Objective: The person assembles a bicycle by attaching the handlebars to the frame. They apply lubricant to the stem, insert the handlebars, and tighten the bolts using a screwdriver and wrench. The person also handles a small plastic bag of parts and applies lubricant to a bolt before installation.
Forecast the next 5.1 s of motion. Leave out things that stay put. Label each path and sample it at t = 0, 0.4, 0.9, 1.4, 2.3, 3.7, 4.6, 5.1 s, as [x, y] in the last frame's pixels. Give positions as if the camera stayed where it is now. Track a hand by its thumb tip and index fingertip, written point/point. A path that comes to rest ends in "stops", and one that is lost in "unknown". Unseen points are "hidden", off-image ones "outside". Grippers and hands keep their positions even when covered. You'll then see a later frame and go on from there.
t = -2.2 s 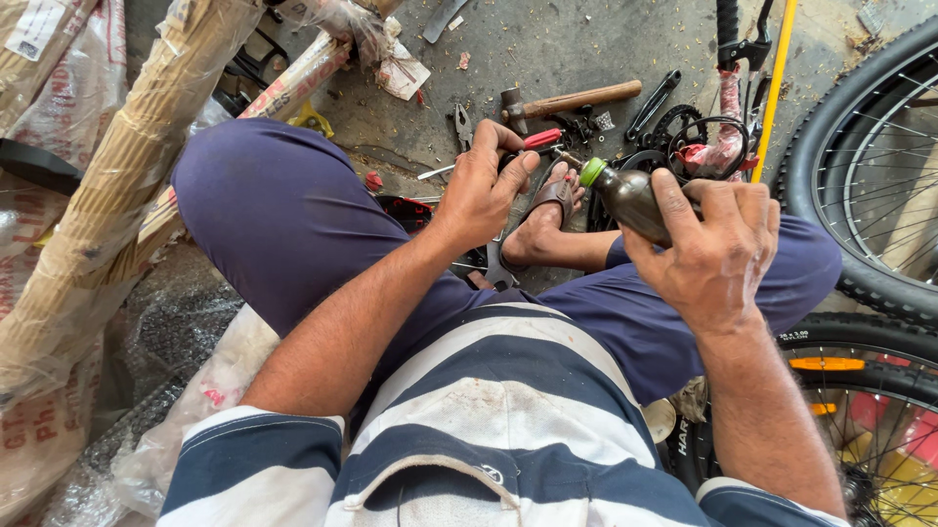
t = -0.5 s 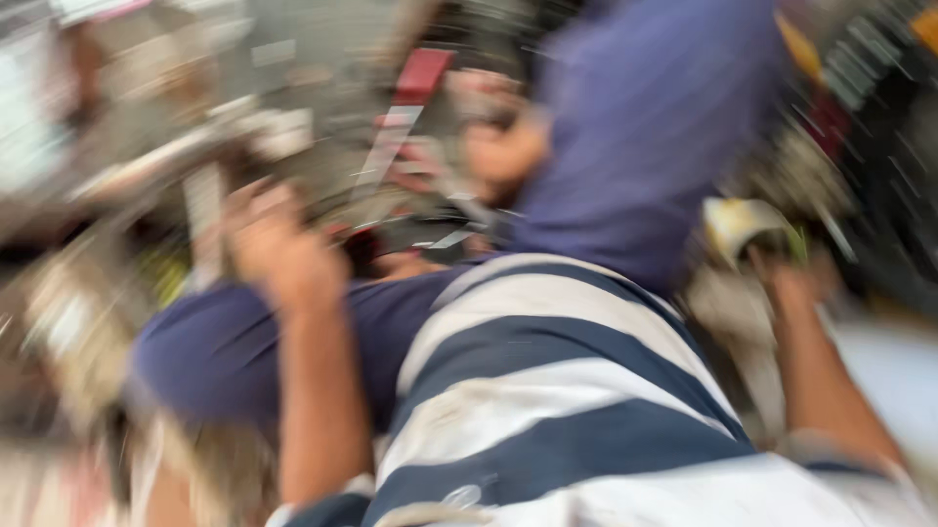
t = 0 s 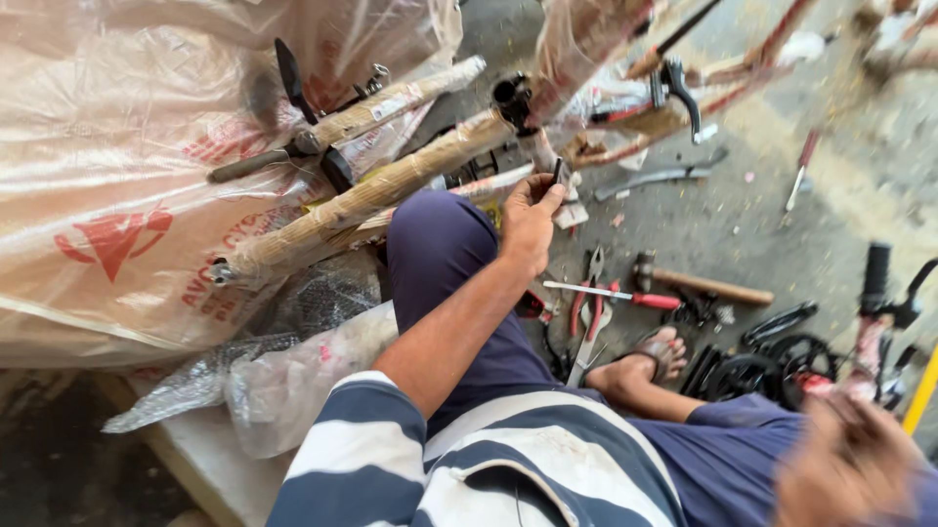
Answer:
black quick-release clamp bolt with lever: [557, 173] [547, 149] [550, 135] [542, 116] [543, 128] [536, 137] [533, 125] [545, 133]
bicycle frame wrapped in cardboard and plastic: [528, 110] [528, 110] [528, 110] [538, 88] [540, 95] [540, 104] stops
left hand: [558, 189]/[555, 181] [549, 138]/[555, 136] [551, 139]/[559, 133] [512, 83]/[520, 66] [509, 109]/[517, 90] [507, 114]/[516, 97] [510, 119]/[515, 101] [545, 140]/[511, 99]
right hand: [819, 402]/[859, 405] [603, 142]/[618, 114] [562, 136]/[569, 130] [548, 131]/[546, 131] [547, 137]/[547, 138] [546, 135]/[533, 144] [541, 123]/[530, 139] [549, 141]/[554, 134]

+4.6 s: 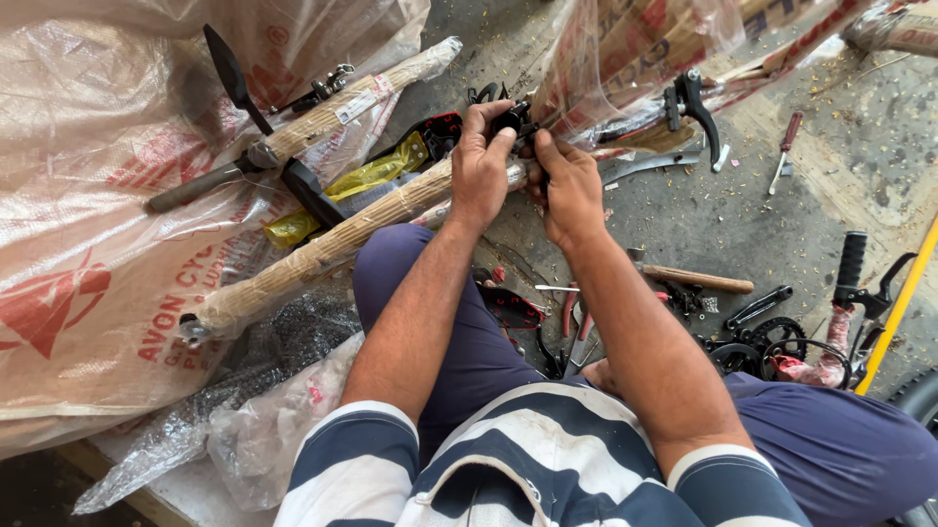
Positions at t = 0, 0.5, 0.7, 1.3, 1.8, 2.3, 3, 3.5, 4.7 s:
black quick-release clamp bolt with lever: [532, 138] [545, 147] [547, 145] [548, 138] [538, 139] [544, 143] [563, 155] stops
bicycle frame wrapped in cardboard and plastic: [545, 111] [545, 121] [544, 119] [544, 114] [544, 109] [548, 114] [571, 131] stops
left hand: [506, 131]/[510, 109] [549, 160]/[507, 108] [558, 163]/[507, 104] [557, 152]/[504, 103] [532, 148]/[508, 102] [559, 145]/[513, 103] [573, 162]/[511, 122] stops
right hand: [541, 136]/[528, 153] [550, 157]/[555, 147] [561, 151]/[563, 148] [562, 140]/[573, 140] [531, 154]/[545, 127] [556, 170]/[567, 152] [534, 94]/[518, 82] [532, 104]/[530, 95] [516, 122]/[552, 84]

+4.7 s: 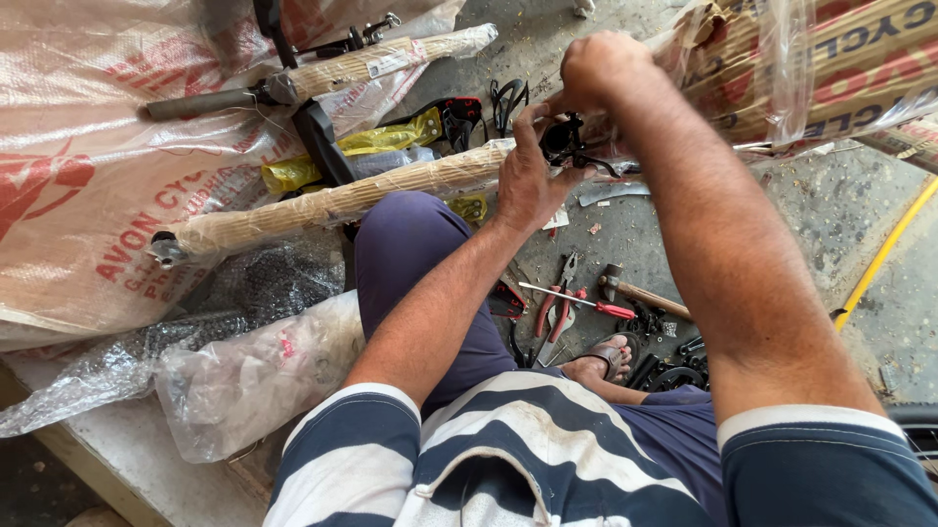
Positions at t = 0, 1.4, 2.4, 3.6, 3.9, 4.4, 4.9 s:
black quick-release clamp bolt with lever: [585, 158] [587, 159] [558, 147] [557, 151] [549, 149] stops
bicycle frame wrapped in cardboard and plastic: [598, 138] [597, 138] [571, 122] [566, 126] stops
left hand: [594, 168]/[542, 106] [591, 171]/[537, 103] [550, 83]/[542, 106] [549, 87]/[550, 114] stops
right hand: [546, 117]/[584, 91] [551, 104]/[575, 86] [551, 151]/[582, 144] [550, 170]/[589, 159] [541, 154]/[579, 154] [542, 155]/[541, 166] [547, 154]/[558, 148]

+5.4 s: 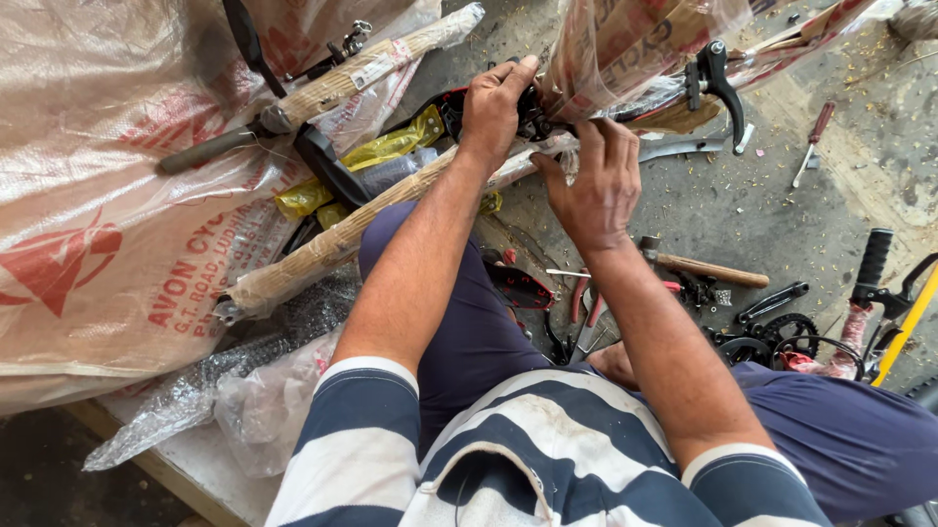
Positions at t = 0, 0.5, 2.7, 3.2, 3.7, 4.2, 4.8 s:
black quick-release clamp bolt with lever: [548, 124] [536, 126] [634, 117] stops
bicycle frame wrapped in cardboard and plastic: [557, 100] [557, 102] [606, 102] [609, 81] [594, 62] [582, 79] [577, 70]
left hand: [531, 60]/[537, 92] [530, 61]/[537, 98] [587, 41]/[591, 85] [594, 26]/[598, 25] [611, 38]/[591, 35] [579, 41]/[562, 26] [564, 38]/[537, 6]
right hand: [540, 152]/[582, 124] [537, 123]/[546, 134] unknown

